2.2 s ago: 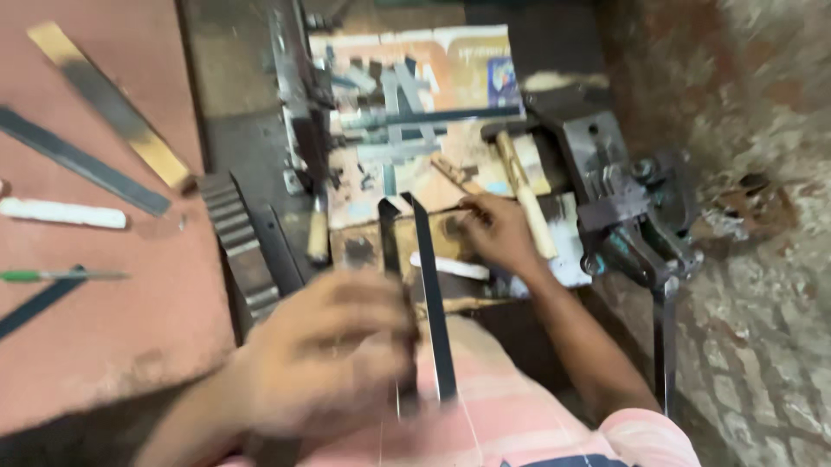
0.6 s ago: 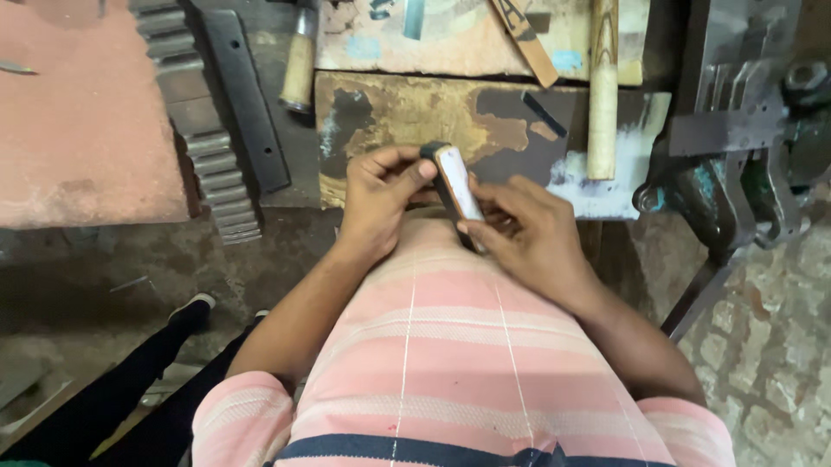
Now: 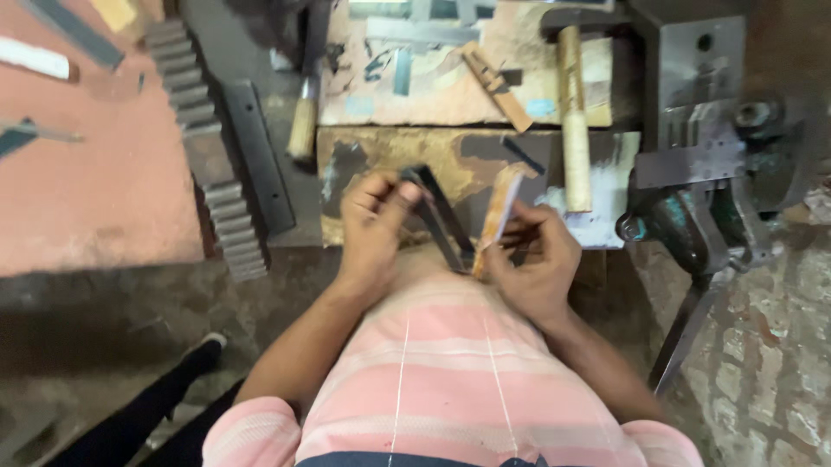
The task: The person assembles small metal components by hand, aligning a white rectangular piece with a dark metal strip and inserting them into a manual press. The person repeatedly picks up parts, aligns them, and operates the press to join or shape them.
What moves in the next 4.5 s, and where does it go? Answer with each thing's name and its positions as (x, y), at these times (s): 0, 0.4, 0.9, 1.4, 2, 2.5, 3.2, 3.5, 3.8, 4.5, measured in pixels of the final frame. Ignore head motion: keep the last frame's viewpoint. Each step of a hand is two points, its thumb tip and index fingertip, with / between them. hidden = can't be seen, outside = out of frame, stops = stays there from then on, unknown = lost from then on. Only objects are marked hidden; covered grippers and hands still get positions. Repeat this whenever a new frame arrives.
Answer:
bent dark metal strip: (439, 221) (535, 67) (694, 60) hidden hidden hidden (399, 145) (450, 163) (458, 181) (456, 189)
white-faced rectangular wooden block: (499, 218) (488, 178) (488, 178) (488, 178) (488, 178) (488, 178) (478, 171) (450, 184) (454, 203) (473, 205)
steel press lever: (684, 331) (684, 331) (641, 400) (623, 389) (611, 383) (661, 338) (671, 325) stops
left hand: (416, 185)/(419, 181) (542, 88)/(537, 65) (682, 79)/(689, 75) (657, 64)/(682, 67) (634, 68)/(661, 74) (631, 44)/outside (388, 176)/(372, 141) (443, 202)/(425, 145) (434, 185)/(442, 147) (450, 193)/(438, 186)
right hand: (484, 234)/(504, 204) (586, 218)/(605, 213) (637, 427)/(658, 448) (619, 410)/(634, 435) (606, 415)/(626, 440) (638, 349)/(667, 356) (471, 178)/(478, 150) (465, 191)/(453, 167) (458, 209)/(454, 182) (471, 216)/(489, 189)

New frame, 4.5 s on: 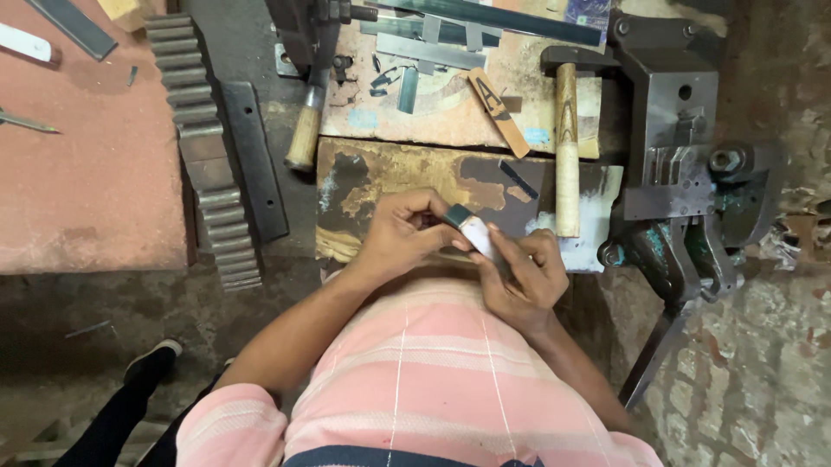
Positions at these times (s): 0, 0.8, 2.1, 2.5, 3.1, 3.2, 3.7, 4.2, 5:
bent dark metal strip: (467, 227) (648, 125) hidden hidden (416, 182) (426, 182) (472, 203) (473, 217) (464, 217)
white-faced rectangular wooden block: (482, 241) (511, 201) (511, 201) (511, 201) (492, 203) (476, 214) (458, 219) (470, 226) (455, 209)
steel press lever: (653, 353) (653, 353) (598, 406) (636, 364) (669, 332) stops
left hand: (461, 230)/(450, 223) (640, 133)/(653, 113) (638, 116)/(668, 112) (698, 98)/(724, 67) (385, 207)/(383, 189) (413, 220)/(399, 187) (447, 214)/(454, 179) (461, 208)/(472, 174) (461, 202)/(460, 183)
right hand: (480, 252)/(501, 230) (624, 319)/(650, 326) (591, 431)/(598, 450) (612, 379)/(629, 388) (484, 211)/(492, 186) (483, 223)/(485, 197) (474, 230)/(463, 205) (467, 236)/(475, 207) (464, 238)/(468, 200)

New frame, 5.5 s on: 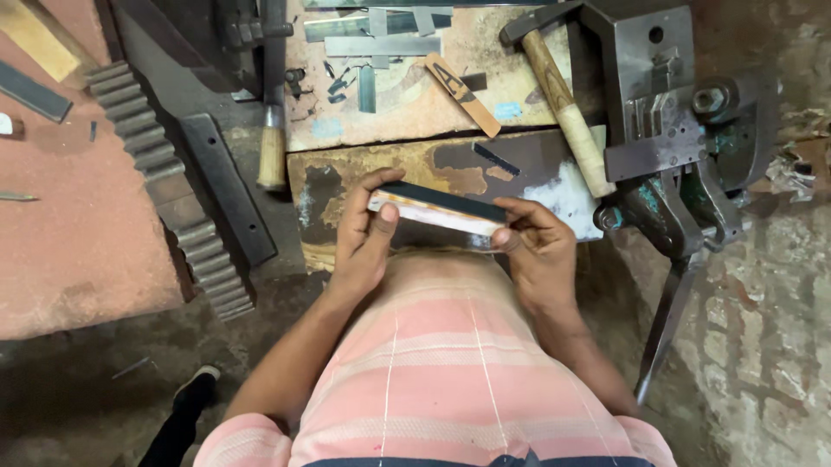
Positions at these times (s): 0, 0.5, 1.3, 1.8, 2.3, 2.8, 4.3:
bent dark metal strip: (441, 202) (451, 214) (377, 269) (394, 240) (390, 233) (390, 231) (443, 172)
white-faced rectangular wooden block: (436, 218) (446, 228) (377, 270) (381, 249) (379, 241) (380, 238) (439, 170)
wooden-handled hammer: (565, 106) (565, 106) (562, 69) (469, 157) (393, 216) (409, 207) (464, 218)
left hand: (392, 204)/(398, 171) (395, 212)/(405, 189) (359, 237)/(372, 218) (400, 250)/(408, 264) (403, 252)/(410, 256) (404, 253)/(403, 261) (410, 192)/(404, 156)
right hand: (494, 229)/(498, 202) (499, 242)/(502, 220) (560, 65)/(580, 41) (436, 166)/(435, 136) (392, 230)/(380, 214) (411, 233)/(392, 215) (451, 232)/(462, 227)

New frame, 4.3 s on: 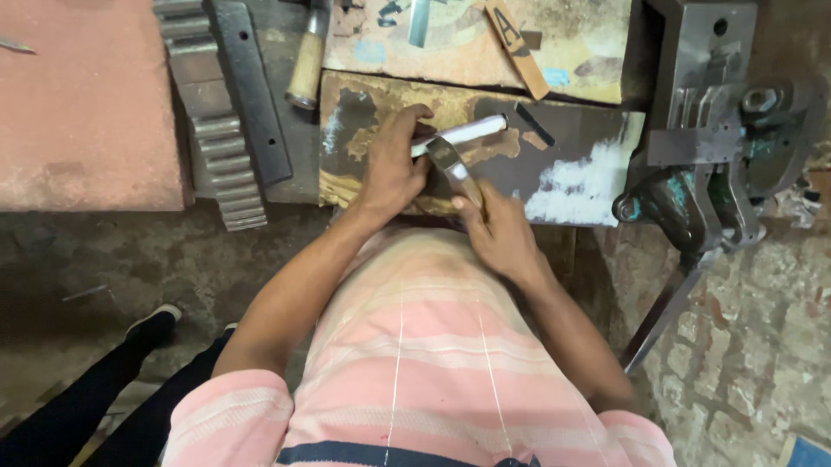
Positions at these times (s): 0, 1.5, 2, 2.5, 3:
bent dark metal strip: (460, 140) (444, 171) (457, 177) (496, 223) (407, 229)
white-faced rectangular wooden block: (458, 135) (444, 166) (458, 171) (494, 217) (404, 223)
wooden-handled hammer: (470, 192) (598, 201) stops
left hand: (420, 156)/(424, 114) (401, 165)/(405, 140) (437, 173)/(428, 150) (507, 237)/(490, 203) (388, 246)/(359, 204)
right hand: (459, 202)/(468, 200) (476, 197)/(493, 181) (495, 189)/(507, 172) (533, 196)/(518, 168) (467, 209)/(469, 172)

